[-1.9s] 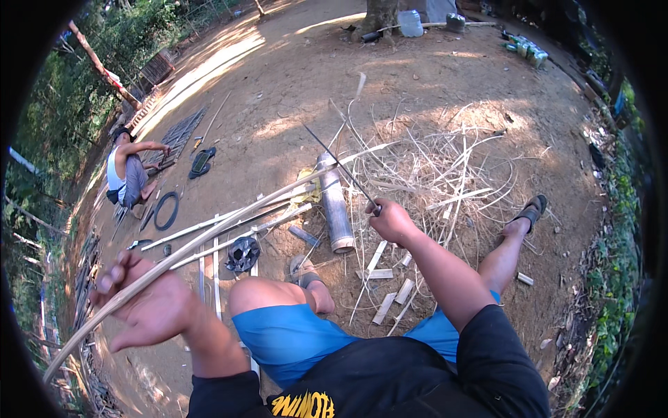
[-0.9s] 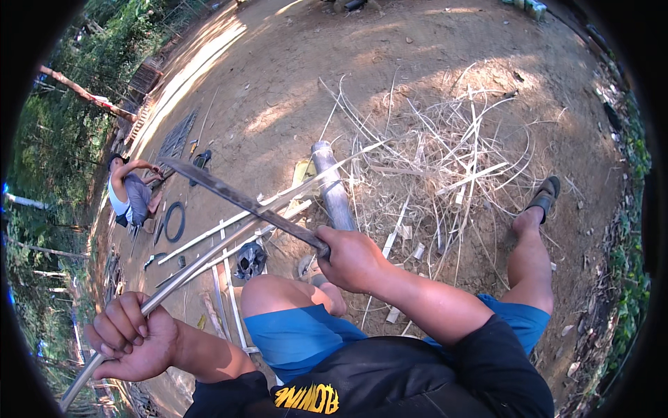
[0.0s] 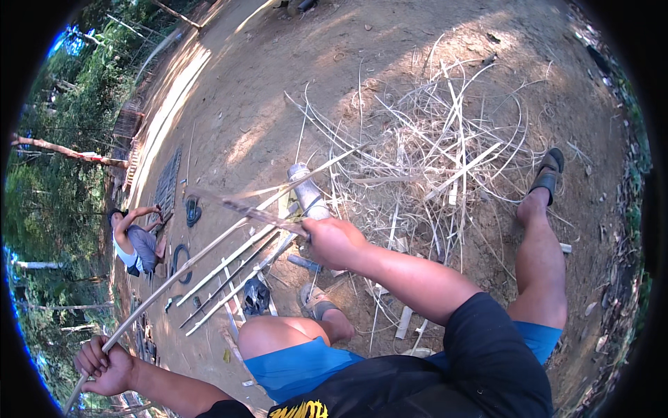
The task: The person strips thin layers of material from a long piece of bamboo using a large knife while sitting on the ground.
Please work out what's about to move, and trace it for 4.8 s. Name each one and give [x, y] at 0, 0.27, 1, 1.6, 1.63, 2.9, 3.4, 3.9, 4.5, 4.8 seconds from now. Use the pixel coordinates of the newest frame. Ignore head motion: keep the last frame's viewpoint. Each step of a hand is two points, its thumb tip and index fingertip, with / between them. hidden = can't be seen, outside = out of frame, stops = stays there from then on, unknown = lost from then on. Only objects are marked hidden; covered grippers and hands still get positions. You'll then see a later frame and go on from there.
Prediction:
large knife with dark handle: [256, 214] [331, 169] [312, 172] [338, 164] [336, 160] [338, 167] [336, 162] [381, 153] [351, 186] [259, 257]
long bamboo strip: [204, 252] [208, 240] [216, 214] [212, 226] [212, 226] [219, 229] hidden hidden [147, 302] [154, 377]
left hand: [82, 389]/[90, 372] [70, 372]/[79, 355] [53, 338]/[62, 324] [55, 340]/[69, 331] [56, 342]/[70, 333] [61, 338]/[71, 328] unknown
right hand: [324, 237]/[317, 230] [370, 201]/[364, 194] [356, 203]/[352, 199] [356, 193]/[355, 190] [359, 192]/[358, 188] [367, 192]/[366, 189] [376, 183]/[375, 180] [396, 180]/[400, 182] [354, 235]/[357, 231] [304, 311]/[306, 300]

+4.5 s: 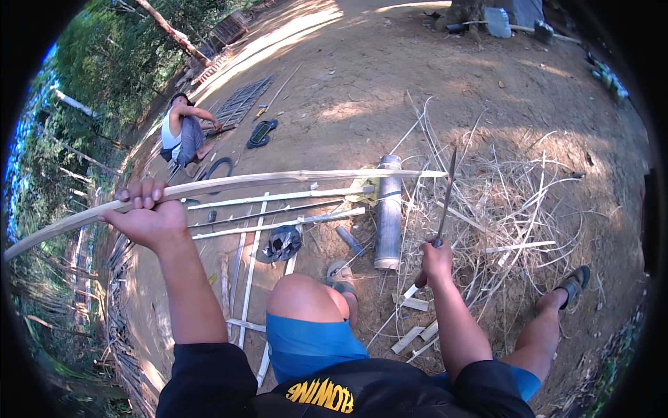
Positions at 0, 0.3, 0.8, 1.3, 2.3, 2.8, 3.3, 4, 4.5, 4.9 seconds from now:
large knife with dark handle: [446, 204] [362, 212] [345, 241] [230, 305] [347, 250] [339, 258] [264, 279] [349, 248] [365, 247] [276, 286]
long bamboo strip: [219, 184] [188, 267] [144, 339] [209, 357] [267, 343] [258, 355] [267, 368] [273, 364] [282, 352] [291, 343]
left hand: [98, 217]/[126, 194] [116, 301]/[143, 277] [118, 367]/[98, 314] [138, 404]/[158, 381] outside/[170, 396] outside/[171, 401] outside/[184, 415] outside/[187, 413] outside/[186, 406] outside/[188, 411]
right hand: [425, 243]/[427, 242] [369, 281]/[375, 273] [346, 316]/[353, 306] [304, 360]/[308, 350] [357, 320]/[360, 310] [358, 329]/[362, 315] [336, 341]/[337, 327] [360, 317]/[366, 303] [373, 312]/[379, 297] [340, 341]/[341, 326]

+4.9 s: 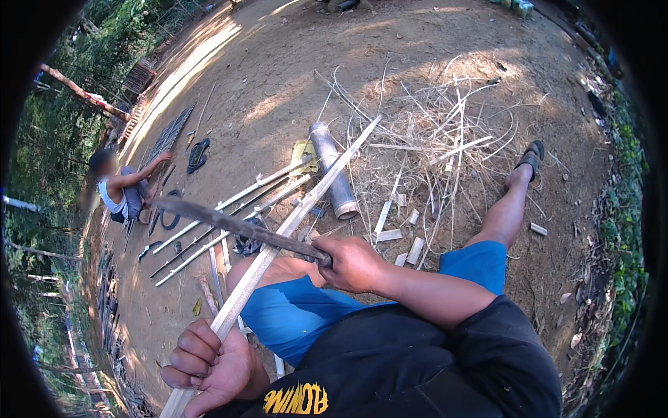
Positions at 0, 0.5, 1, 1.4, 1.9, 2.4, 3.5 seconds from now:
large knife with dark handle: [248, 230] [324, 173] [345, 152] [326, 145] [353, 127] [339, 124] [326, 134]
long bamboo strip: [273, 246] [277, 235] [278, 207] [265, 181] [254, 180] [247, 180] [248, 184]
left hand: outside/[196, 377] outside/[191, 375] [161, 403]/[165, 359] [84, 340]/[108, 304] [45, 287]/[65, 264] [32, 263]/[53, 247] [45, 273]/[64, 254]
right hand: [325, 262]/[321, 248] [359, 228]/[358, 216] [367, 194]/[368, 186] [354, 182]/[352, 174] [369, 160]/[368, 156] [361, 152]/[359, 147] [352, 167]/[352, 161]

